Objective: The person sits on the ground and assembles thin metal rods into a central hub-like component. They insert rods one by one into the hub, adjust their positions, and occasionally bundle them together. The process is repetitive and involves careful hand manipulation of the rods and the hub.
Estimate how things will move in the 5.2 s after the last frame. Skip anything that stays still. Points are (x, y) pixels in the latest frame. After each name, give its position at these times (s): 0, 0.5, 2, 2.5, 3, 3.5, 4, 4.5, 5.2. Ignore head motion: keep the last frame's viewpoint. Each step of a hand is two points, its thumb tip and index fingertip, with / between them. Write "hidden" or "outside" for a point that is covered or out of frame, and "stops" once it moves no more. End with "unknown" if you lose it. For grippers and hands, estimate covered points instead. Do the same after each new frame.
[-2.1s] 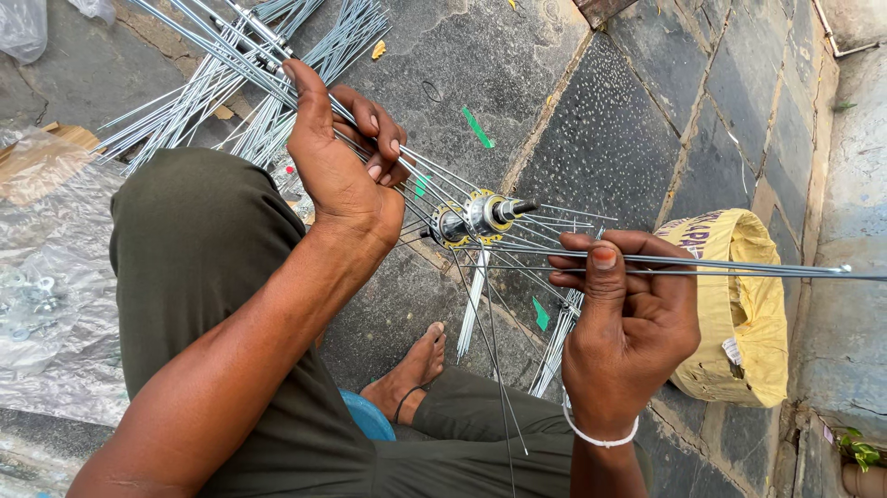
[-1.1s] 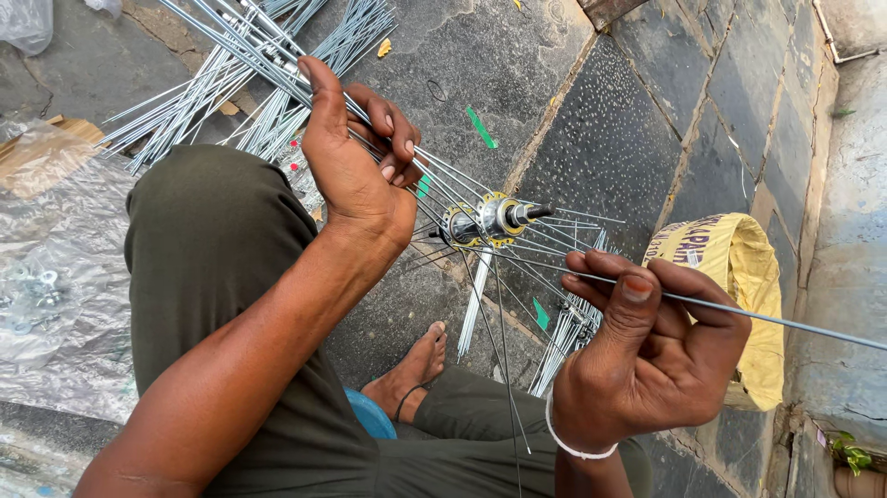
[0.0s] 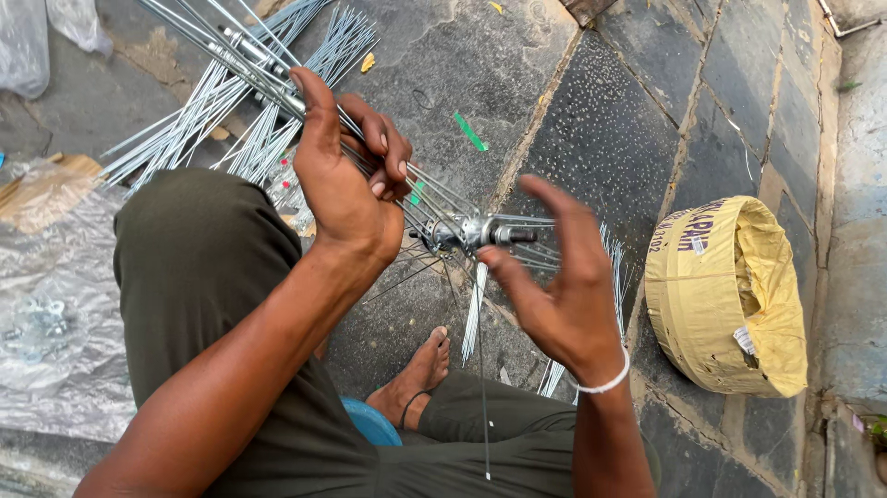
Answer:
silver wheel hub with spokes: (463, 232) (507, 209) (491, 205) (488, 204) (496, 196) (498, 196) (499, 195) (495, 196) (497, 203)
small bunch of steel spokes: hidden hidden (663, 313) (618, 334) (609, 324) (608, 323) (613, 308) (608, 303) hidden
left hand: (289, 85)/(368, 142) (499, 35)/(495, 117) (471, 18)/(472, 117) (465, 24)/(469, 119) (472, 31)/(479, 129) (477, 41)/(482, 132) (477, 35)/(481, 134) (467, 31)/(477, 128) (456, 29)/(473, 127)
right hand: (489, 258)/(525, 194) (495, 237)/(514, 200) (727, 294)/(729, 281) (717, 353)/(714, 331) (687, 355)/(684, 329) (685, 350)/(685, 328) (658, 308)/(651, 305) (626, 291)/(616, 287) (601, 293)/(659, 247)

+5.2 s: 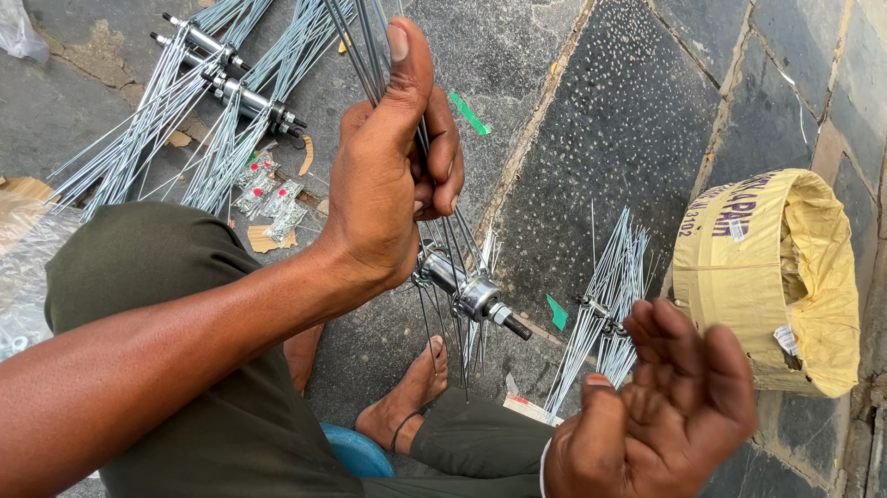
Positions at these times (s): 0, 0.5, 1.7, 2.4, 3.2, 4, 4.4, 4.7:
silver wheel hub with spokes: (457, 284) (450, 287) (440, 223) (435, 312) (422, 323) (432, 300) (424, 298) (415, 314)
small bunch of steel spokes: hidden hidden (470, 281) (650, 420) (550, 416) (865, 460) outside outside
left hand: (380, 42)/(430, 169) (411, 63)/(435, 185) (392, 4)/(394, 143) (377, 55)/(399, 176) (372, 79)/(388, 190) (312, 34)/(365, 145) (308, 67)/(354, 159) (328, 71)/(356, 169)
right hand: (606, 375)/(688, 326) (472, 298)/(478, 285) (468, 277)/(477, 273) outside/(780, 478) (557, 399)/(565, 372) outside outside outside

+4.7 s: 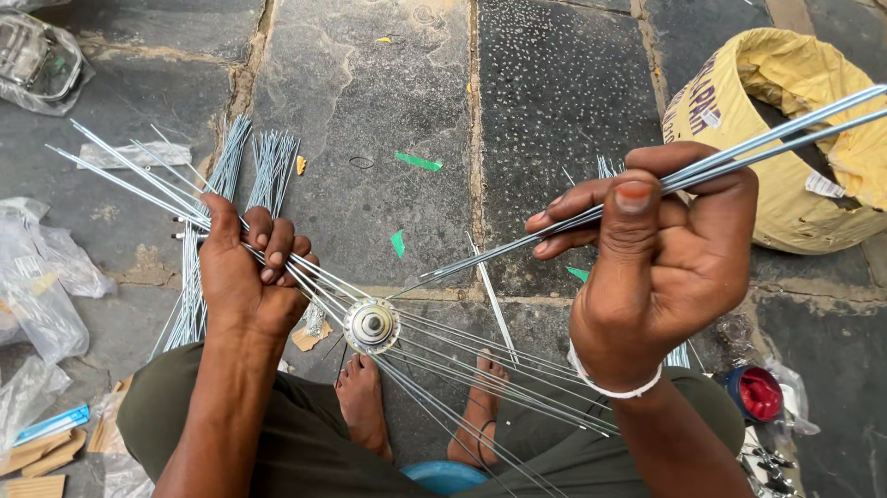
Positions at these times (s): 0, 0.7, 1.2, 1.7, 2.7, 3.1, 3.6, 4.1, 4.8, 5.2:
silver wheel hub with spokes: (371, 325) (367, 310) (371, 301) (369, 301) (377, 287) (379, 288) (374, 282) (374, 282) (375, 271) (331, 269)
small bunch of steel spokes: (651, 191) (326, 224) (581, 206) (591, 202) (472, 194) (442, 187) (436, 188) (412, 203) hidden hidden
left hand: (199, 194)/(252, 243) (188, 198)/(246, 240) (157, 204)/(228, 242) (157, 206)/(227, 242) (144, 210)/(222, 244) (145, 215)/(224, 246) (135, 218)/(218, 247) (130, 222)/(215, 249) (126, 242)/(213, 271) (187, 276)/(226, 304)
right hand: (640, 180)/(642, 174) (379, 221)/(353, 191) (583, 187)/(601, 178) (580, 178)/(600, 166) (471, 152)/(481, 148) (422, 155)/(436, 152) (443, 135)/(429, 126) (407, 150)/(400, 139) (557, 114)/(552, 112) (486, 276)/(501, 265)

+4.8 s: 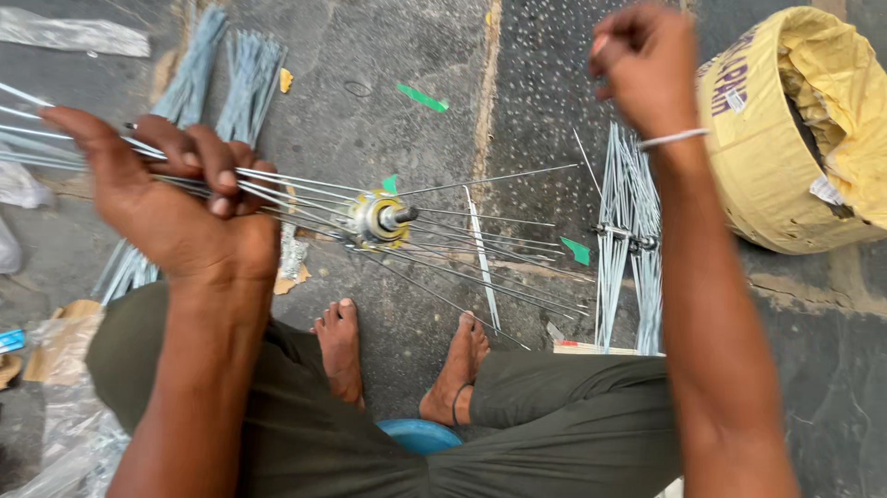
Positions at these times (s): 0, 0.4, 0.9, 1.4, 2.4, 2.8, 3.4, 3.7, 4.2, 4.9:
silver wheel hub with spokes: (377, 220) (322, 210) (347, 196) (389, 189) (393, 196) (411, 211) stops
small bunch of steel spokes: hidden (475, 242) (490, 233) (779, 55) (601, 132) (481, 111) (579, 62) (578, 88) (596, 90) (648, 147)
left hand: (60, 145)/(180, 197) (145, 199)/(193, 238) (149, 173)/(217, 222) (110, 177)/(231, 185) (146, 194)/(243, 198) (170, 195)/(261, 202) (168, 195)/(258, 206) (166, 192)/(260, 204) (169, 193)/(261, 205) (174, 192)/(263, 205)
right hand: (596, 65)/(592, 61) (471, 233)/(487, 223) (489, 216)/(494, 217) (733, 57)/(754, 47) (702, 6)/(668, 42) (467, 168)/(469, 138) (522, 102)/(526, 87) (514, 127)/(525, 103) (585, 16)/(623, 23) (729, 49)/(694, 63)

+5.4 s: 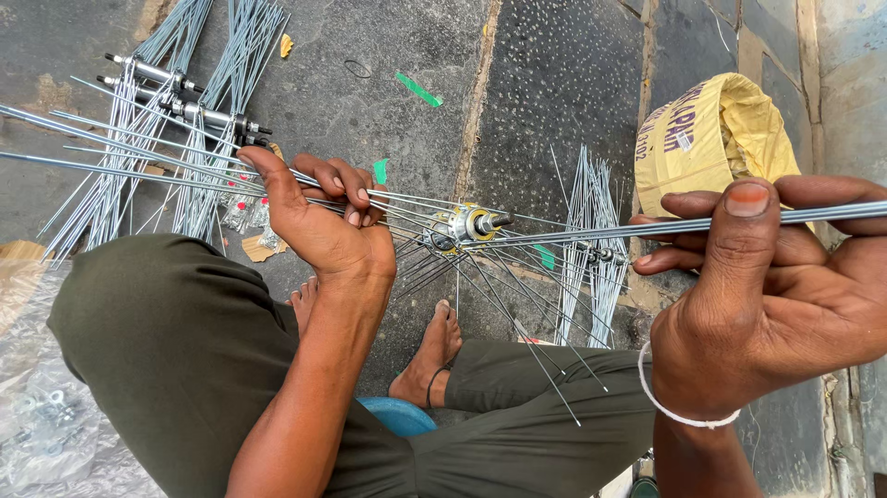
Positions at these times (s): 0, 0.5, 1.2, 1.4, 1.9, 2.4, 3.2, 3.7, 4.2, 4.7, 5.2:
silver wheel hub with spokes: (462, 228) (451, 229) (425, 236) (422, 233) (412, 232) (395, 225) (413, 231) (464, 224) (484, 188) (491, 179) (456, 214)
small bunch of steel spokes: (693, 225) (675, 198) (688, 250) (663, 240) (640, 229) (643, 240) hidden hidden hidden hidden hidden
thin steel spoke: (457, 290) (457, 290) (457, 290) (457, 290) (457, 290) (457, 290) (457, 290) (462, 277) (466, 263) (663, 157) (564, 303)
left hand: (234, 164)/(322, 196) (236, 160)/(320, 191) (226, 163)/(309, 191) (227, 165)/(309, 190) (223, 163)/(305, 190) (218, 159)/(309, 193) (220, 154)/(308, 189) (355, 2)/(401, 106) outside/(432, 80) outside/(452, 83) outside/(448, 98)
right hand: (750, 196)/(758, 188) (685, 159)/(696, 141) (853, 249)/(846, 234) (735, 211)/(767, 224) (659, 198)/(687, 207) (633, 216)/(667, 227) (562, 259)/(603, 208) (548, 178)/(552, 176) (453, 261)/(467, 258) (671, 190)/(673, 184) (631, 343)/(624, 315)

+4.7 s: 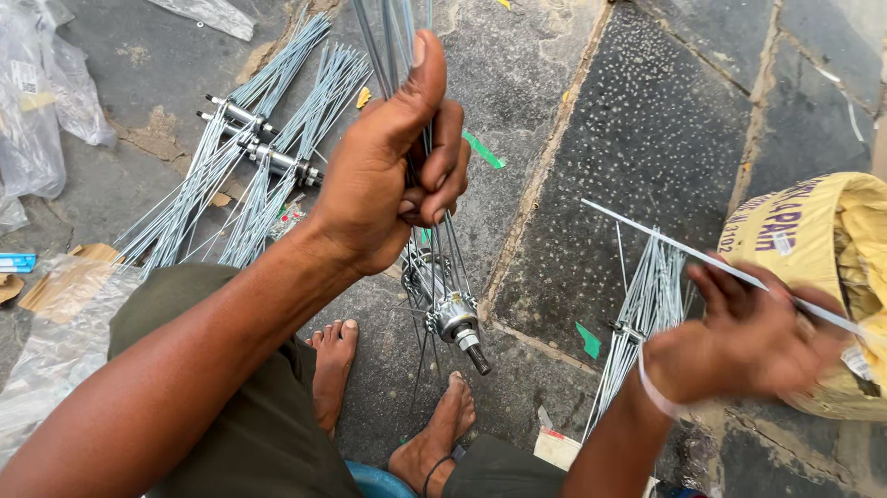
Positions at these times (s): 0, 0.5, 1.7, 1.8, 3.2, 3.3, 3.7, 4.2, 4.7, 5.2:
silver wheel hub with spokes: (442, 297) (381, 340) (372, 407) (376, 395) (424, 238) (421, 240) (442, 248) (452, 256) (452, 263) (432, 258)
thin steel spoke: (721, 266) (569, 428) hidden hidden hidden hidden hidden hidden hidden hidden
left hand: (417, 38)/(418, 178) (390, 56)/(401, 200) (532, 254)/(476, 335) (555, 276)/(489, 343) (562, 201)/(533, 197) (562, 199)/(537, 195) (585, 205)/(547, 203) (597, 211)/(551, 209) (603, 227)/(556, 216) (604, 234)/(566, 226)
right hand: (738, 300)/(743, 292) outside/(638, 461) (499, 297)/(485, 248) (492, 297)/(477, 251) (592, 287)/(601, 278) (637, 287)/(633, 273) (707, 252)/(686, 239) (764, 244)/(735, 231) (747, 266)/(730, 262) (713, 273)/(715, 273)

